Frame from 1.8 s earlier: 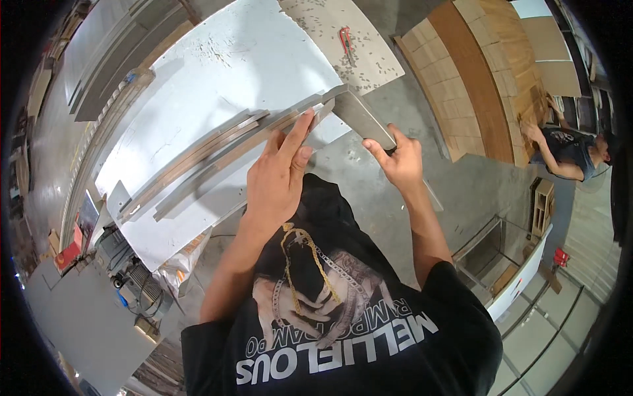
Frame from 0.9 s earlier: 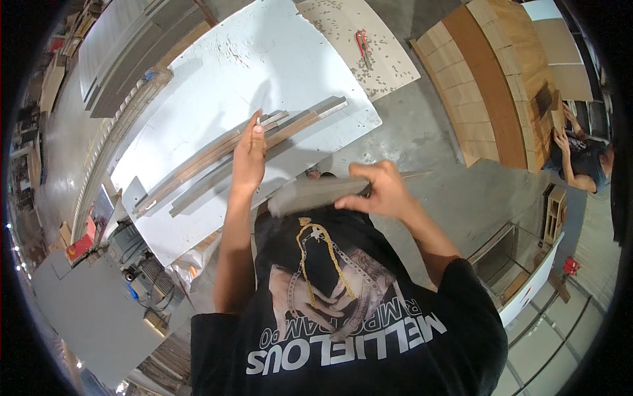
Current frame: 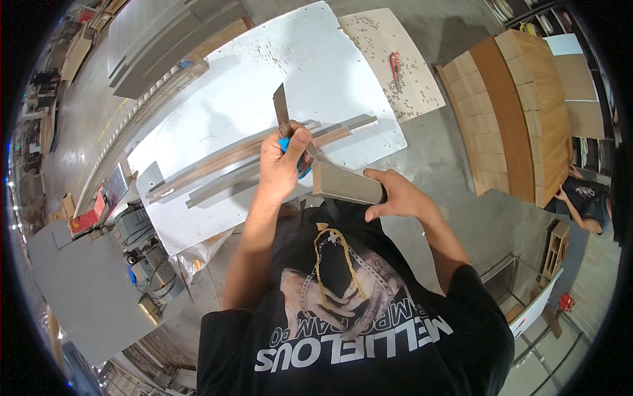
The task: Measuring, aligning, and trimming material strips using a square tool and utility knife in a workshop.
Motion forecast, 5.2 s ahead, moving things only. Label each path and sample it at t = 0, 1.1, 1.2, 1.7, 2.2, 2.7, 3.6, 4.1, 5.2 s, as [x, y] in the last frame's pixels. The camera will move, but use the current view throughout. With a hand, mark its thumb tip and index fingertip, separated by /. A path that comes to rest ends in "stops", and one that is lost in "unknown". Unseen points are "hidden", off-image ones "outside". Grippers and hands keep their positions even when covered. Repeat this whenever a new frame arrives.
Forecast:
grey laminated board strip: [348, 185] [396, 152] [395, 153] [410, 163] [409, 167] [428, 176] [421, 148] [409, 154] [377, 178]
blue utility knife: [284, 127] [363, 68] [363, 68] [363, 68] [363, 68] [276, 69] [362, 145] [383, 148] [318, 100]
thin grey edge banding: [312, 151] [364, 130] [374, 134] [398, 193] [396, 200] [453, 162] [453, 156] [432, 164] [411, 172]
left hand: [302, 129]/[311, 146] [321, 83]/[343, 111] [362, 105]/[376, 141] [406, 177]/[407, 184] [406, 137]/[414, 147] [281, 81]/[270, 77] [357, 151]/[362, 137] [379, 168]/[383, 135] [321, 103]/[318, 94]
right hand: [360, 214]/[365, 191] [396, 171]/[392, 172] [396, 172]/[392, 175] [422, 178]/[395, 168] [409, 199]/[394, 171] [435, 185]/[411, 179] [411, 151]/[408, 152] [394, 156]/[407, 150] [372, 191]/[383, 178]

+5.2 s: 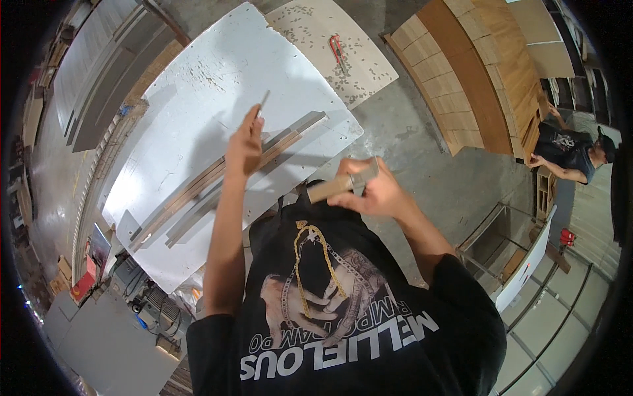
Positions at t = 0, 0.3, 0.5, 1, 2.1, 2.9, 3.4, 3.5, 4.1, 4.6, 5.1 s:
grey laminated board strip: [331, 188] [344, 158] [339, 156] [344, 146] [370, 114] [436, 117] [461, 138] [467, 139] [512, 121] [497, 133] [512, 135]
blue utility knife: [259, 112] [230, 94] [225, 93] [209, 111] stops
thin grey edge banding: [366, 173] [371, 133] [367, 137] hidden [355, 126] [413, 122] [411, 150] [408, 149] [477, 142] [412, 159] [416, 140]
left hand: [260, 118]/[256, 107] [235, 95]/[230, 93] [237, 86]/[228, 81] [347, 148]/[352, 141] [320, 109]/[337, 141] [425, 140]/[390, 137] [360, 183]/[342, 200] [352, 183]/[339, 195] [465, 151]/[451, 166] [368, 186]/[356, 191] [419, 149]/[411, 157]
right hand: [329, 204]/[337, 186] [337, 176]/[336, 166] [333, 172]/[333, 159] [336, 158]/[339, 133] [354, 162]/[357, 107] [457, 116]/[414, 96] [548, 132]/[511, 111] [551, 135]/[511, 119] [540, 140]/[488, 112] [588, 151]/[558, 124] [583, 159]/[539, 123]

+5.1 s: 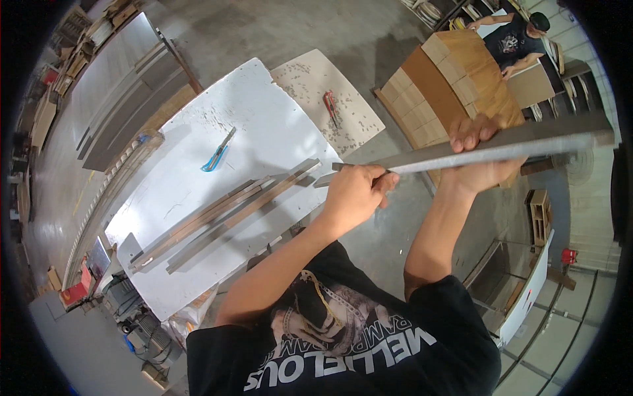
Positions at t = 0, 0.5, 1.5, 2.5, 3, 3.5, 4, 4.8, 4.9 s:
grey laminated board strip: [465, 150] [466, 162] [442, 159] [401, 144] [403, 86] [324, 100] [297, 95] [303, 112] [296, 115]
thin grey edge banding: [391, 172] [399, 187] [388, 182] [344, 218] [274, 238] [145, 321] [169, 350] [179, 339] [178, 337]
left hand: [393, 179]/[388, 188] [396, 194]/[387, 204] [386, 183]/[372, 209] [352, 185]/[344, 205] [270, 249]/[263, 264] [141, 333]/[148, 332] [174, 353]/[179, 354] [184, 331]/[185, 331] [186, 329]/[187, 330]
right hand: [536, 151]/[486, 135] [480, 158]/[446, 161] [460, 172]/[415, 155] [410, 132]/[383, 143] [390, 81]/[387, 93] [309, 115]/[325, 102] [299, 120]/[311, 103] [304, 140]/[315, 119] [299, 143]/[309, 121]

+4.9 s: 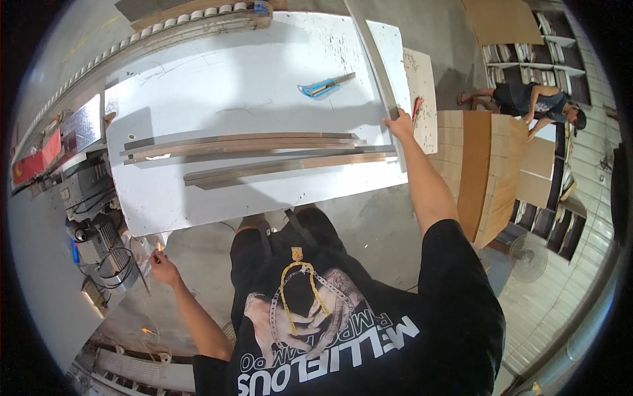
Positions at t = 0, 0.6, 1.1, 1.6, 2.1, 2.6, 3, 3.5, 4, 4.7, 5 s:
grey laminated board strip: [386, 94] [313, 57] [262, 104] [267, 176] [278, 176] [284, 174] stops
grey strip with partly bare brown edge: [292, 165] [292, 165] [292, 165] [292, 165] [292, 165] [292, 165] [293, 159] [294, 155] [303, 160] [412, 178] [446, 177]
thin grey edge banding: [143, 259] [150, 260] [147, 273] hidden hidden hidden hidden hidden hidden hidden hidden
left hand: [156, 251]/[156, 251] [173, 242]/[169, 237] [197, 241]/[193, 236] [242, 202]/[231, 176] [251, 193]/[252, 185] [230, 192]/[215, 179] [170, 182]/[169, 181] [173, 182]/[168, 181] [183, 181]/[178, 184] [287, 182]/[281, 175] [364, 211]/[353, 205]
right hand: [382, 121]/[398, 109] [382, 109]/[383, 89] [331, 121]/[321, 104] [337, 186]/[327, 166] [338, 182]/[337, 172] [397, 159]/[410, 156] [387, 153]/[397, 147] [375, 153]/[384, 148] [396, 155]/[406, 152] [493, 182]/[482, 167] [435, 172]/[431, 169]

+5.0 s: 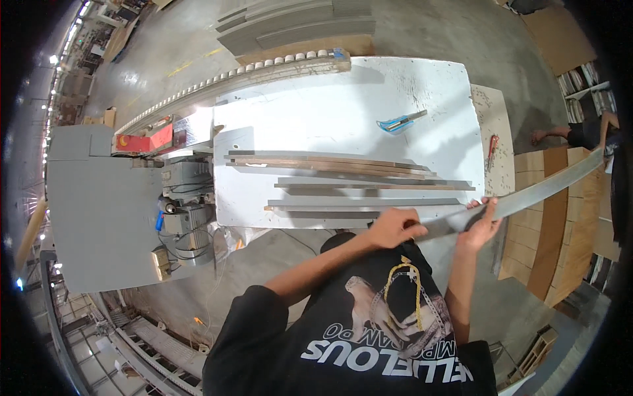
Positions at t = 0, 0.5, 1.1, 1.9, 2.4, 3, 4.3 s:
grey strip with partly bare brown edge: [504, 206] [516, 214] [501, 187] [458, 160] [458, 169] [543, 165] [548, 195]
blue utility knife: [400, 122] [407, 118] [404, 133] [428, 218] [432, 233] [457, 243] [477, 180]
left hand: [423, 232]/[415, 226] [401, 128]/[396, 120] [407, 137]/[408, 135] [431, 233]/[435, 201] [437, 246]/[442, 210] [458, 247]/[471, 225] [483, 158]/[477, 153]
right hand: [494, 200]/[492, 198] [509, 220]/[501, 223] [498, 206]/[489, 204] [463, 174]/[449, 175] [466, 188]/[451, 187] [554, 184]/[537, 172] [574, 211]/[566, 202]

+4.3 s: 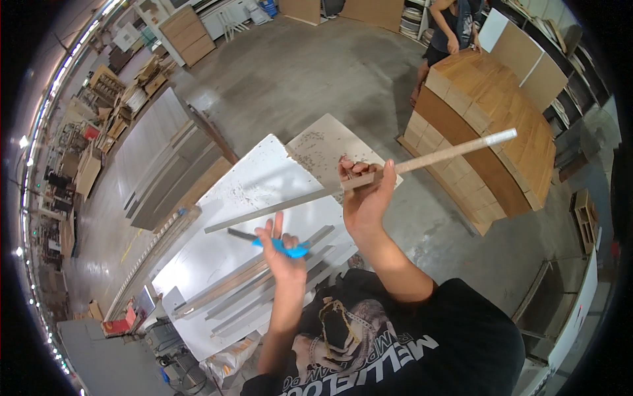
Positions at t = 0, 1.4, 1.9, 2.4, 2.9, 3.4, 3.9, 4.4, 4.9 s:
grey strip with partly bare brown edge: [366, 179] [339, 199] [347, 209] [349, 208] [347, 206] [348, 205] [352, 201] [359, 197] [358, 204]
blue utility knife: [272, 245] [338, 246] [340, 244] [342, 246] [335, 242] [336, 239] [345, 237] [361, 231] [348, 238]
left hand: [254, 231]/[269, 222] [347, 247]/[336, 228] [354, 248]/[352, 226] [358, 251]/[354, 228] [352, 249]/[355, 225] [353, 248]/[357, 225] [362, 243]/[360, 219] [369, 238]/[362, 217] [364, 244]/[359, 223]
right hand: [393, 163]/[372, 170] [358, 233]/[353, 217] [369, 229]/[364, 217] [372, 230]/[368, 218] [370, 233]/[370, 217] [372, 231]/[371, 218] [372, 222]/[369, 219] [370, 226]/[375, 220] [370, 230]/[375, 224]

